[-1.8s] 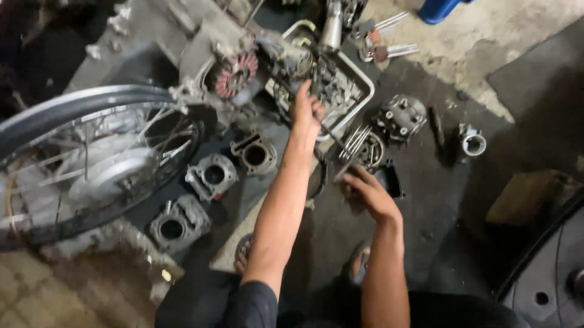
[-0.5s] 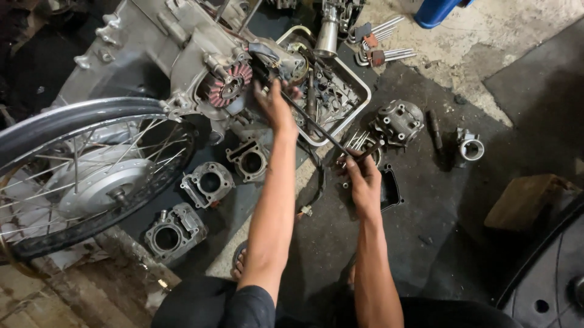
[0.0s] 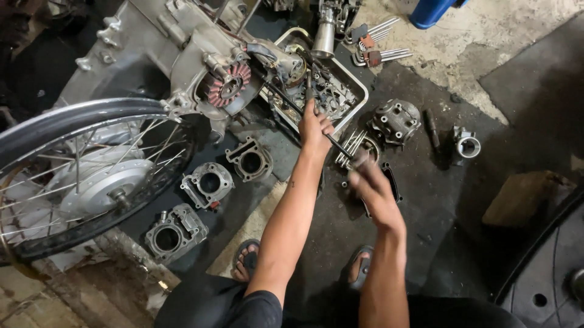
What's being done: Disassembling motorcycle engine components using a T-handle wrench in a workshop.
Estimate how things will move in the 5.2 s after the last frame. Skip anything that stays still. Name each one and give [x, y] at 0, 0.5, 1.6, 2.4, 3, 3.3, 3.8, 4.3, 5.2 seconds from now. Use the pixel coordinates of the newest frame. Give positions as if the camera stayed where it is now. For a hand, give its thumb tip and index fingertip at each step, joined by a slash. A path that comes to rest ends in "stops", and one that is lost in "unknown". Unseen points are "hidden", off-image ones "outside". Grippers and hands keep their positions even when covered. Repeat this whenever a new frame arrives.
T-handle socket wrench: [332, 140] [327, 144] [326, 135] [390, 163] [421, 162] [385, 157] [302, 162] [269, 170] [258, 170]
left hand: [309, 97]/[314, 110] [300, 92]/[302, 104] [274, 80]/[253, 73] [306, 117]/[311, 121] [359, 154]/[350, 154] [322, 137]/[331, 131] [253, 116]/[254, 105] [223, 114]/[226, 103] [212, 112]/[210, 103]
right hand: [349, 180]/[353, 173] [367, 170]/[342, 173] [346, 170]/[348, 156] [441, 175]/[442, 171] [472, 178]/[471, 175] [441, 172]/[439, 168] [340, 189]/[333, 177] [296, 197]/[287, 181] [281, 194]/[273, 181]

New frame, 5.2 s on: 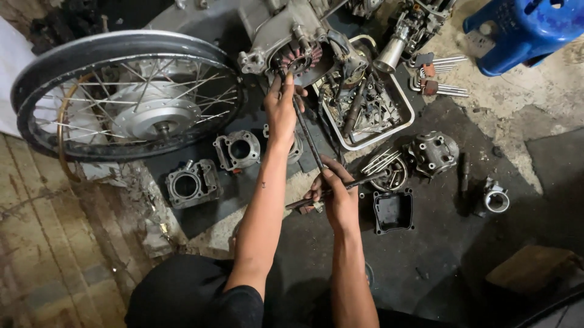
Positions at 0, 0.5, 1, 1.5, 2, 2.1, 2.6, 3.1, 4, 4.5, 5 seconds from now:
T-handle socket wrench: [310, 143] [307, 137] [311, 137] [310, 135] [321, 148] [323, 150] [317, 154] [317, 139] [321, 142] [316, 148] [320, 148]
left hand: [290, 76]/[287, 68] [291, 70]/[289, 64] [304, 89]/[313, 98] [302, 86]/[298, 107] [307, 87]/[299, 108] [309, 88]/[302, 108] [313, 83]/[303, 100] [310, 71]/[298, 90] [310, 61]/[297, 81] [303, 55]/[292, 73] [299, 55]/[291, 74]
right hand: [327, 171]/[322, 158] [326, 170]/[320, 156] [326, 159]/[319, 144] [307, 163]/[307, 141] [335, 182]/[340, 178] [353, 185]/[351, 168] [344, 199]/[344, 174] [330, 205]/[331, 180] [336, 211]/[334, 196] [341, 220]/[326, 201] [363, 198]/[354, 180]

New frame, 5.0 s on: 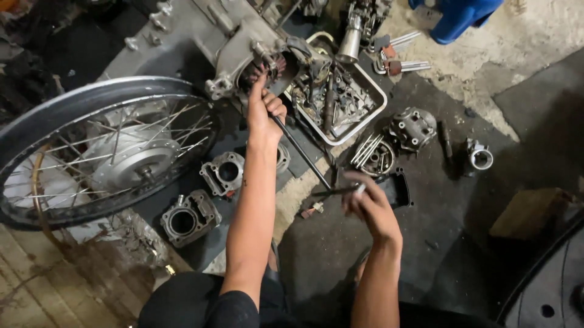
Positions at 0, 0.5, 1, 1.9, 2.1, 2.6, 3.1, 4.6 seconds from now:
T-handle socket wrench: [305, 157] [310, 151] [316, 158] [314, 153] [315, 155] [318, 153] [313, 152] [300, 147]
left hand: [262, 75]/[259, 94] [257, 75]/[259, 92] [293, 111]/[294, 128] [298, 108]/[294, 124] [297, 104]/[292, 120] [293, 103]/[290, 119] [289, 104]/[286, 121] [247, 87]/[240, 85]
right hand: [357, 193]/[345, 178] [365, 180]/[333, 174] [341, 185]/[348, 165] [377, 193]/[362, 177] [332, 204]/[336, 208] [366, 175]/[339, 187] [371, 176]/[351, 170] [334, 183]/[328, 172]

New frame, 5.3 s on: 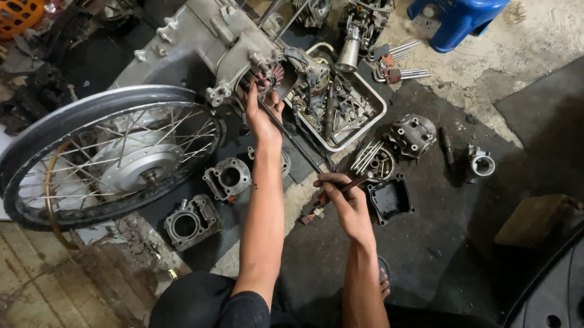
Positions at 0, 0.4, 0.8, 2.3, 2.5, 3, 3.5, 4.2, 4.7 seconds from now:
T-handle socket wrench: [298, 148] [301, 146] [298, 147] [325, 216] [325, 216] [331, 218] [334, 207] [338, 190] [297, 162]
left hand: [252, 82]/[252, 80] [245, 86]/[250, 81] [244, 86]/[245, 81] [281, 136]/[275, 127] [278, 138]/[273, 129] [298, 134]/[294, 126] [315, 133]/[307, 124] [295, 121]/[284, 116] [252, 109]/[260, 109]
right hand: [325, 186]/[320, 178] [329, 185]/[323, 168] [325, 189]/[319, 171] [253, 89]/[258, 81] [254, 89]/[259, 81] [255, 97]/[258, 88] [375, 158]/[379, 156] [367, 165]/[360, 166] [324, 188]/[314, 179]

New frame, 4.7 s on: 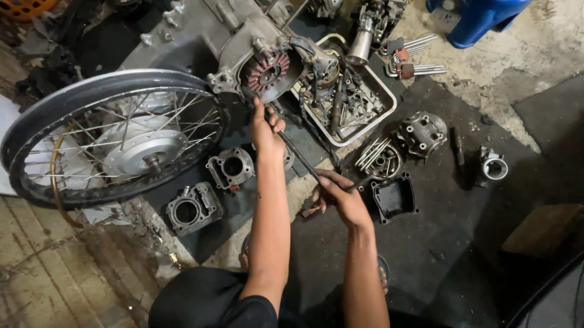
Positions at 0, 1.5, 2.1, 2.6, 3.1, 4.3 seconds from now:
left hand: [254, 99]/[262, 98] [274, 114]/[280, 125] [280, 116]/[280, 133] [284, 114]/[280, 133] [286, 110]/[279, 128] [282, 99]/[274, 117]
right hand: [323, 182]/[314, 173] [304, 199]/[302, 166] [302, 186]/[302, 162] [343, 187]/[338, 177] [304, 221]/[295, 213] [335, 208]/[333, 180]

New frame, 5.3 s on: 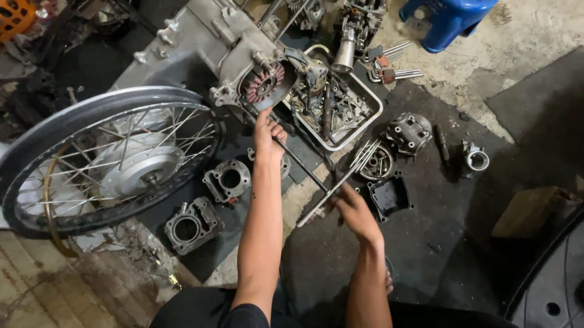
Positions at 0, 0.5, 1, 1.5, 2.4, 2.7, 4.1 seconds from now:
T-handle socket wrench: [300, 164] [299, 163] [300, 162] [306, 167] [301, 166] [303, 167] [345, 198]
left hand: [270, 105]/[264, 122] [264, 103]/[260, 119] [271, 109]/[269, 126] [297, 124]/[290, 141] [285, 123]/[282, 137] [282, 118]/[279, 134] [354, 175]/[354, 191]
right hand: [329, 206]/[328, 179] [328, 201]/[327, 194] [344, 179]/[336, 174] [331, 226]/[336, 233] [349, 221]/[353, 248] [329, 203]/[323, 224] [381, 123]/[380, 125]

